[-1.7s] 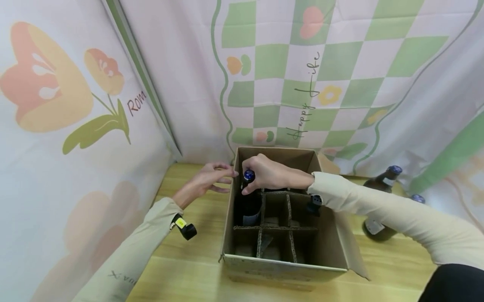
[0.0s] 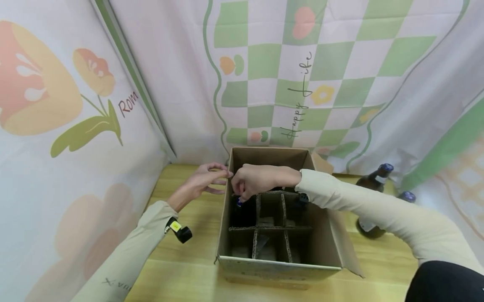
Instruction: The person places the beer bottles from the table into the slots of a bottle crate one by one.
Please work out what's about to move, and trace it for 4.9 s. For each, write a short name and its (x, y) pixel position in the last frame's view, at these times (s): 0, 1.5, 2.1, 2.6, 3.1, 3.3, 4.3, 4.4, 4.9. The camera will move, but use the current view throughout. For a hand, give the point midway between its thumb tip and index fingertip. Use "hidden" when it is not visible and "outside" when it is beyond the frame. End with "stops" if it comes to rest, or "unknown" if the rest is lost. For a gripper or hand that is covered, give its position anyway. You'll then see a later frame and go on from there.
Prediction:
brown beer bottle with blue cap: (377, 223) (377, 223) (377, 223) (373, 217) (370, 211) (362, 206) (346, 191) stops
right hand: (250, 200) (319, 147) (368, 158) unknown

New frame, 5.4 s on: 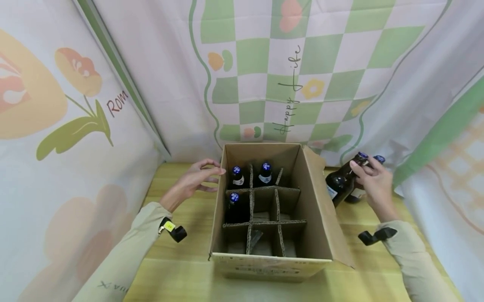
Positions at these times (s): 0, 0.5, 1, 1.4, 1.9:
brown beer bottle with blue cap: (343, 180) (345, 177) (349, 167) (355, 159) (360, 141)
right hand: (370, 159) (374, 150) (382, 135) (388, 124) (404, 105)

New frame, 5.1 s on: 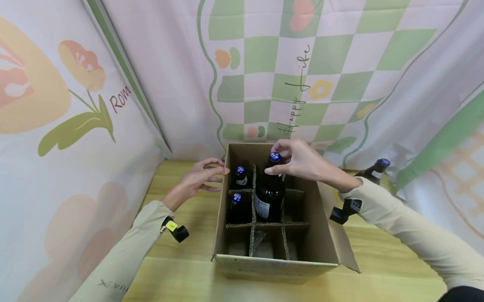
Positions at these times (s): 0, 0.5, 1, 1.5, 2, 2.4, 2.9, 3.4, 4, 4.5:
brown beer bottle with blue cap: (270, 192) (269, 197) (269, 206) stops
right hand: (279, 164) (279, 177) (281, 194) (281, 185) (292, 171) (306, 156) (331, 149) (364, 145) (390, 155) (388, 162)

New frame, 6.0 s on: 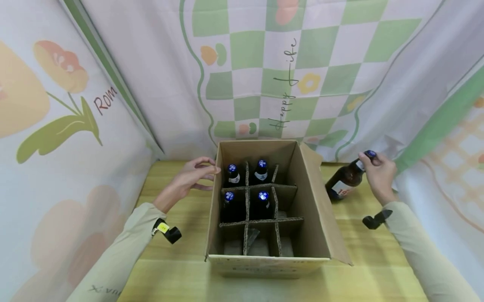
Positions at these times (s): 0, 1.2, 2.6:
brown beer bottle with blue cap: (347, 179) (347, 176) (356, 146)
right hand: (372, 154) (374, 143) (396, 99)

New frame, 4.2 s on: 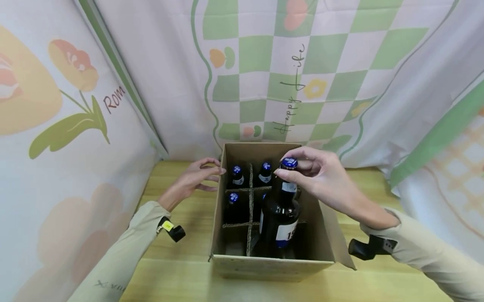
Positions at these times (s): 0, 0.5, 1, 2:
brown beer bottle with blue cap: (280, 214) (268, 225) (266, 234) (266, 244)
right hand: (291, 169) (270, 192) (269, 213) unknown

